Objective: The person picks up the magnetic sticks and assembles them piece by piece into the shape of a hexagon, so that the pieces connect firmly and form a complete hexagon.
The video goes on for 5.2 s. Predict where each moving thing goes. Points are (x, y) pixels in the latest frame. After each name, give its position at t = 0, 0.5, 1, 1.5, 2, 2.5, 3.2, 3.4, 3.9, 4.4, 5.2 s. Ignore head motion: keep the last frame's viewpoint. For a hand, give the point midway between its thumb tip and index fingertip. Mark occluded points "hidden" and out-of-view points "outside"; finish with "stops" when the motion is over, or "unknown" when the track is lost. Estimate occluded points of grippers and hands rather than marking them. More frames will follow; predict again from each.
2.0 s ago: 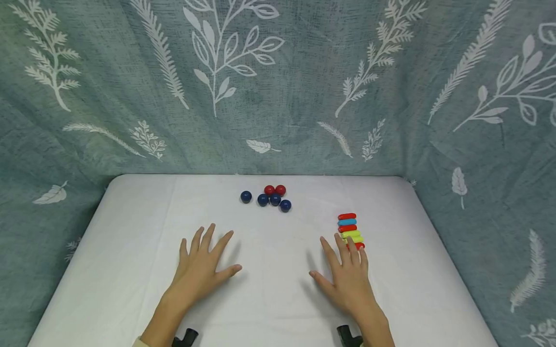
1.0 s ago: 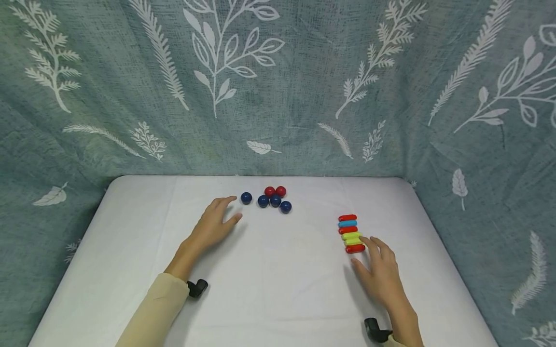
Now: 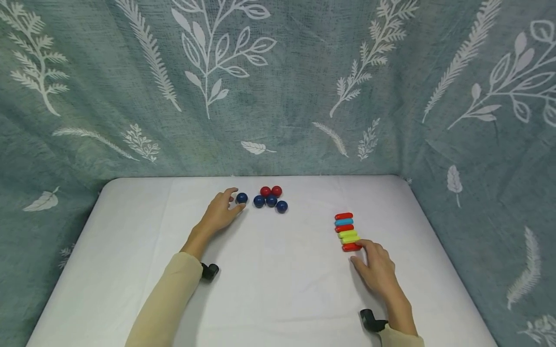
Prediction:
dark blue magnetic ball: (242, 199) (241, 198) (239, 199) (235, 210) (227, 230) (226, 245) (226, 247) stops
red magnetic stick: (351, 248) (352, 250) (352, 252) (349, 251) (330, 251) (312, 249) (276, 243) (268, 242) (252, 241) (247, 244) (244, 245)
left hand: (250, 195) (251, 195) (249, 197) (245, 208) (237, 227) (236, 240) (237, 243) (237, 244) stops
right hand: (359, 248) (358, 249) (358, 249) (354, 249) (336, 249) (317, 248) (283, 241) (275, 240) (260, 239) stops

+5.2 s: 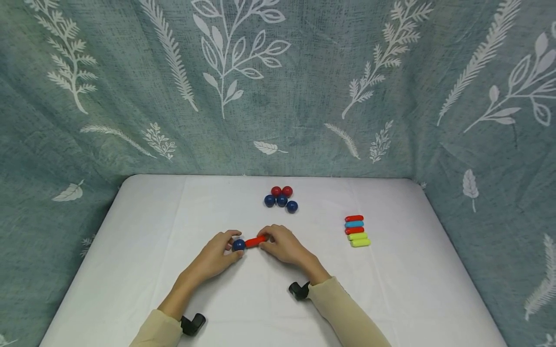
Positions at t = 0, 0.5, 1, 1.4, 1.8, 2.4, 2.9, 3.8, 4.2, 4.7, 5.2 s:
dark blue magnetic ball: (292, 206) (292, 206) (292, 206) (292, 206) (292, 206) (292, 207) (293, 206) (278, 225) (269, 235) stops
right hand: (266, 238) (264, 239) (267, 237) (279, 230) (299, 211) (300, 204) (299, 204) (283, 224) (275, 233) stops

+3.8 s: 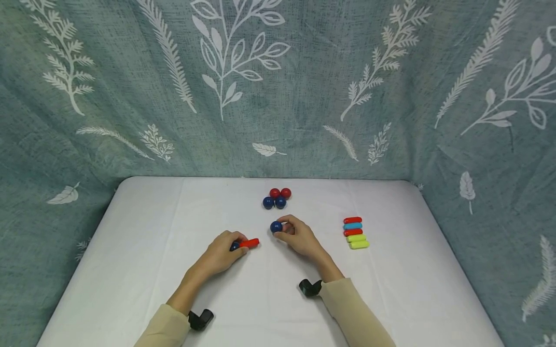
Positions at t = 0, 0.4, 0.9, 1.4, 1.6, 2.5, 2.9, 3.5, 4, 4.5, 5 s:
dark blue magnetic ball: (276, 227) (267, 238) (266, 238) stops
right hand: (282, 226) (274, 235) (273, 237) (272, 237) (272, 237) (272, 237) (280, 237) (314, 245) (349, 247) (367, 242) (366, 243)

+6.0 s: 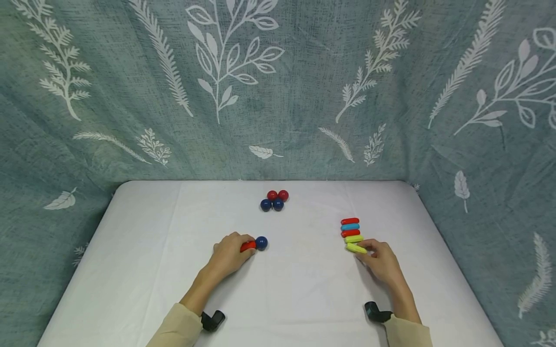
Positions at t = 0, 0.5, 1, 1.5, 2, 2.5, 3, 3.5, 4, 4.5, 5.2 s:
dark blue magnetic ball: (261, 243) (261, 243) (261, 243) (260, 242) (260, 242) (251, 242) (245, 240) stops
yellow magnetic stick: (356, 249) (335, 246) (310, 243) (289, 240) (275, 241) (265, 240) (257, 238) stops
right hand: (362, 247) (341, 245) (316, 241) (296, 238) (283, 238) (272, 238) (265, 235) (264, 235) (264, 236) (270, 231) (286, 202)

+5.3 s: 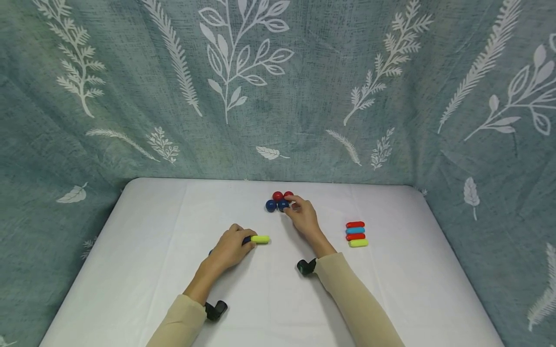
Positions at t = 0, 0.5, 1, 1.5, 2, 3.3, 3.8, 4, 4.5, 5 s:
dark blue magnetic ball: (282, 205) (283, 206) (283, 206) (285, 213) (285, 228) (275, 236) (267, 238) stops
right hand: (291, 203) (289, 204) (289, 205) (291, 210) (290, 225) (280, 233) (274, 235) (273, 235) (285, 237) (305, 239)

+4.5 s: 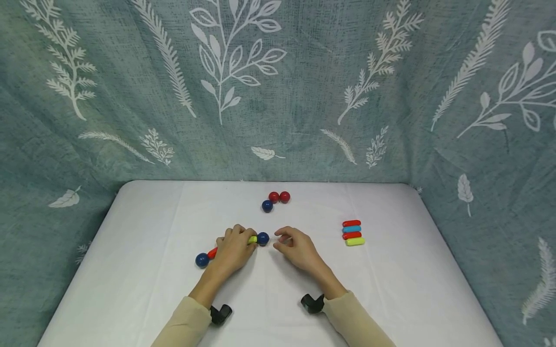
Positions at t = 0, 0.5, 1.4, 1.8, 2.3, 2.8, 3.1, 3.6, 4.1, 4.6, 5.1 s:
yellow magnetic stick: (354, 242) (354, 242) (354, 242) (354, 242) (354, 242) (354, 245) (354, 246) (351, 250) (338, 249) (317, 249) (304, 243)
right hand: (281, 237) (301, 239) (339, 244) (354, 243) (362, 237) (361, 239) (359, 241) (356, 248) (343, 247) (323, 247) (311, 242)

